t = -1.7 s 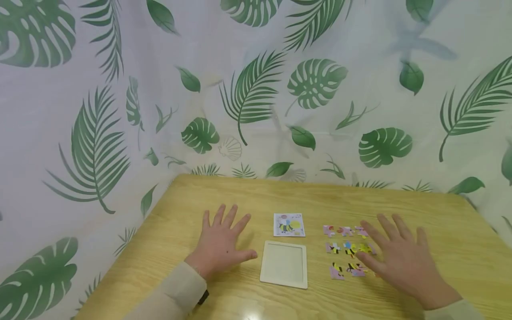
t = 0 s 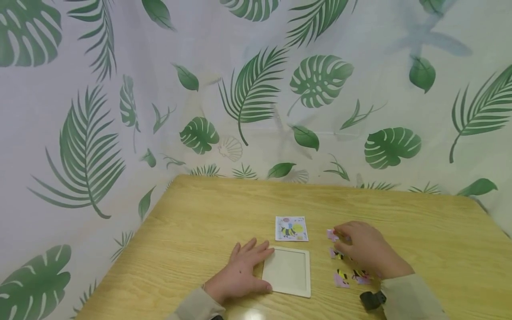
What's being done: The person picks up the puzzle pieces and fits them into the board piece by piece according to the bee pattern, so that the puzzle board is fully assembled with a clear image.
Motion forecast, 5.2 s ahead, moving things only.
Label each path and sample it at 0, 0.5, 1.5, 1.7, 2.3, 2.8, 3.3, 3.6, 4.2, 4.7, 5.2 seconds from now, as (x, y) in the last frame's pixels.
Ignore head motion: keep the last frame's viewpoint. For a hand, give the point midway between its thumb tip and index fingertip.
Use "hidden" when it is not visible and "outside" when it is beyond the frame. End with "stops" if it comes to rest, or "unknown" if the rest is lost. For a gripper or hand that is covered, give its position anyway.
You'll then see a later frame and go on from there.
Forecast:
pink corner puzzle piece with red patch: (333, 235) (333, 235) (332, 234) (331, 234) (331, 235) (332, 235) (332, 233) (331, 233) (332, 234) (323, 236) (306, 245)
right hand: (334, 230) (334, 229) (334, 229) (333, 229) (333, 228) (334, 229) (333, 228) (332, 228) (333, 230) (325, 231) (309, 241)

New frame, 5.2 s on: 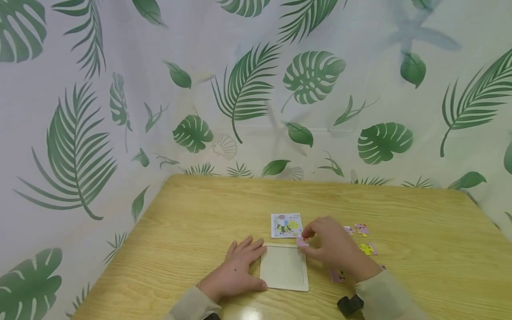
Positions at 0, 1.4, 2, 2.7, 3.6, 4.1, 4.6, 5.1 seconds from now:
pink corner puzzle piece with red patch: (302, 241) (273, 253) stops
right hand: (305, 237) (279, 248) (280, 248) (280, 244) (281, 244) (282, 244) (295, 238) (315, 232)

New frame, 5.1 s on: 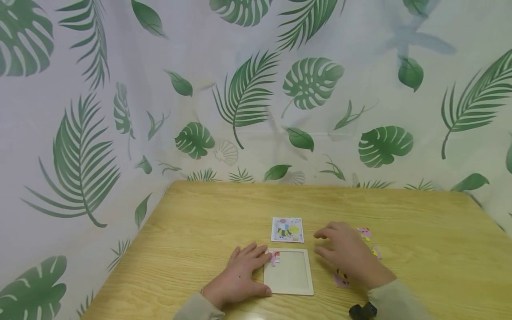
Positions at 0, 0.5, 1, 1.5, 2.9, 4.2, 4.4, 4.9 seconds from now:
pink edge puzzle piece with red tab: (348, 235) (348, 235) (348, 235) (348, 235) (347, 236) (324, 242) (314, 246) (301, 250)
right hand: (317, 236) (336, 229) (350, 227) (350, 225) (346, 230) (327, 232) (319, 234) (309, 238)

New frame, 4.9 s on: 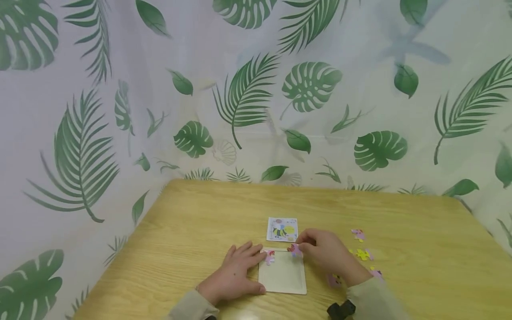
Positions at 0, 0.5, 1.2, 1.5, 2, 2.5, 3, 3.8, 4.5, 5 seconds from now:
pink edge puzzle piece with red tab: (295, 250) (284, 257) (281, 257) (279, 257) (277, 256) (277, 256) (277, 257) (278, 256) stops
right hand: (303, 238) (291, 243) (289, 245) (288, 245) (286, 246) (285, 246) (285, 247) (287, 248) (292, 246) (310, 237)

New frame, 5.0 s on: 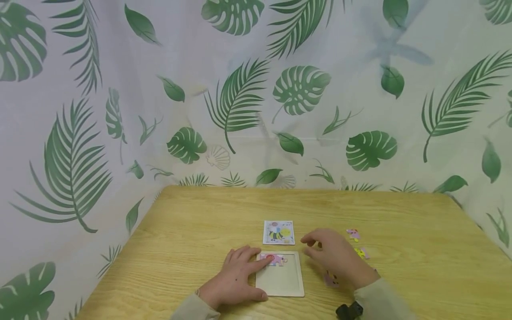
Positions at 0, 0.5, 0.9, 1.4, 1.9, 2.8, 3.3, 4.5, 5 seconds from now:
pink corner puzzle piece with yellow tab: (353, 234) (353, 234) (353, 234) (353, 234) (354, 234) (354, 234) (354, 234) (312, 246) (296, 259)
right hand: (306, 239) (321, 228) (340, 222) (353, 227) (352, 227) (352, 227) (351, 229) (313, 240) (298, 251)

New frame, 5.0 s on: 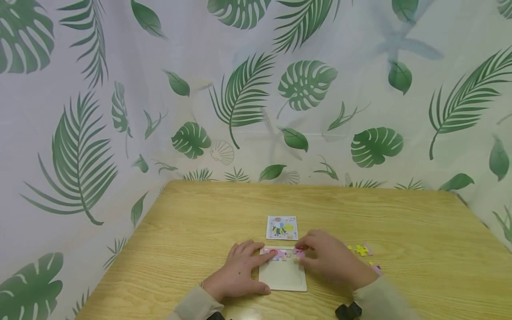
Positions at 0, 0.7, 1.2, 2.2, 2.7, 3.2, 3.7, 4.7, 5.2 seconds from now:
left hand: (281, 260) (281, 260) (282, 260) (295, 263) (296, 262) (296, 264) (296, 262) (283, 259) (277, 259)

